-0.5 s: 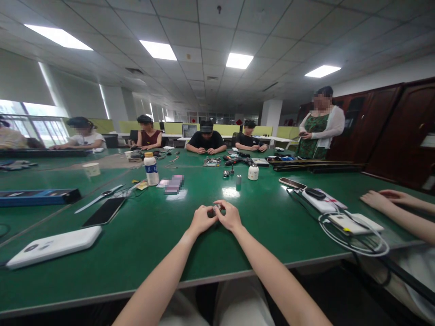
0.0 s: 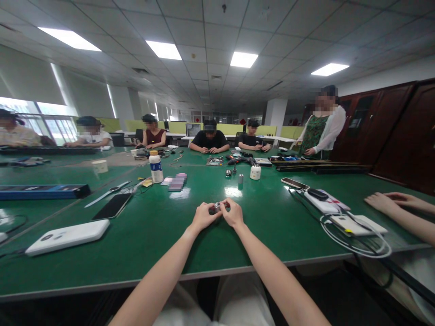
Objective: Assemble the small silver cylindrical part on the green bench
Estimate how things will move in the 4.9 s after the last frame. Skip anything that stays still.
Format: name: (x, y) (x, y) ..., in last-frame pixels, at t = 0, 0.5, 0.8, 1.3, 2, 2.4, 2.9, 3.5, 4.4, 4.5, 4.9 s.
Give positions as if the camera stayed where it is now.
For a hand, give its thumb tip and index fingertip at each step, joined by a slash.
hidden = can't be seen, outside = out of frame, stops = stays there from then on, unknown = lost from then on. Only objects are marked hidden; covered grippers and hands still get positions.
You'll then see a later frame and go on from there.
left hand: (221, 212)/(218, 211) (222, 212)/(218, 212) (222, 212)/(218, 211) (220, 211)/(219, 212) (221, 214)/(218, 212) (219, 211)/(217, 205) (215, 201)/(216, 201) (205, 202)/(204, 202) (216, 205)/(217, 202) (217, 204)/(217, 203) (204, 204)/(203, 205)
right hand: (221, 203)/(219, 205) (224, 194)/(223, 195) (228, 198)/(229, 201) (218, 201)/(216, 202) (217, 204)/(217, 205) (222, 202)/(217, 203) (220, 211)/(216, 206) (217, 214)/(214, 207) (213, 217)/(216, 211) stops

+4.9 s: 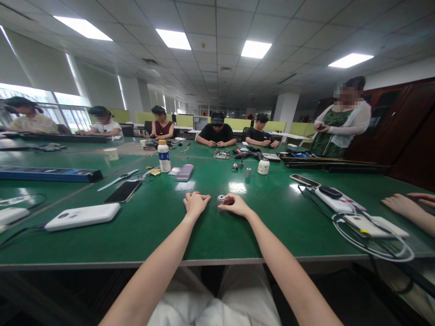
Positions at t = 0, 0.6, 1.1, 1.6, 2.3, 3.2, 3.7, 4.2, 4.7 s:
left hand: (211, 195)/(209, 196) (222, 194)/(221, 194) (223, 198)/(224, 189) (212, 197)/(211, 189) (220, 197)/(223, 185) (211, 194)/(211, 188) unknown
right hand: (219, 209)/(222, 202) (218, 209)/(221, 202) (219, 209)/(222, 202) (218, 209)/(221, 203) (219, 209)/(221, 202) (218, 209)/(220, 202) (219, 209)/(221, 202) (223, 194)/(219, 193) (226, 191)/(226, 191)

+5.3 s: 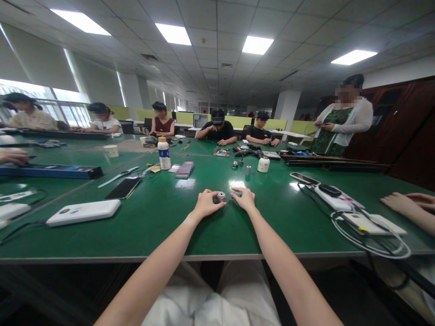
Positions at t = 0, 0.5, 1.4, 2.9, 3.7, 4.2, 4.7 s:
right hand: (232, 194)/(231, 190) (223, 191)/(221, 185) (230, 191)/(230, 185) (222, 193)/(222, 186) (233, 196)/(231, 192) (222, 193)/(220, 190) (223, 192)/(224, 186)

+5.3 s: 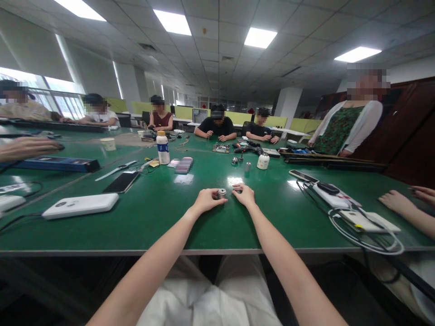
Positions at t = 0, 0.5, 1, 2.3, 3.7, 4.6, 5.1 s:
left hand: (227, 201)/(225, 196) (226, 201)/(224, 196) (226, 201)/(224, 196) (221, 186)/(221, 185) (226, 198)/(224, 192) stops
right hand: (234, 192)/(232, 188) (223, 187)/(221, 185) (223, 190)/(221, 186) (233, 183)/(232, 180) (235, 188)/(235, 184) (243, 175)/(240, 176) (222, 188)/(222, 189)

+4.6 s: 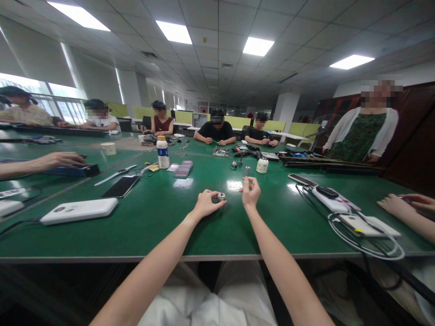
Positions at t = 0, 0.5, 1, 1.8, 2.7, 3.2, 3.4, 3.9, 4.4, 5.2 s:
right hand: (242, 179)/(239, 180) (221, 192)/(221, 193) (233, 191)/(236, 194) (222, 190)/(221, 191) (220, 191)/(221, 188) (221, 191)/(224, 186) (224, 189)/(225, 184) (233, 194)/(233, 190) (221, 192)/(220, 189) (221, 193)/(220, 186)

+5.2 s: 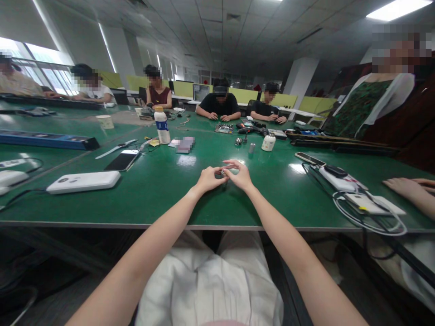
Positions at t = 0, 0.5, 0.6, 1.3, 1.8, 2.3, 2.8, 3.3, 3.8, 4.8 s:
right hand: (224, 169)/(223, 162) (238, 173)/(238, 169) (238, 170)/(238, 167) (225, 168)/(223, 165) (228, 164)/(229, 161) (239, 171)/(239, 168) (223, 169)/(221, 167) (224, 168)/(224, 163) (238, 173)/(239, 169) (225, 169)/(222, 165)

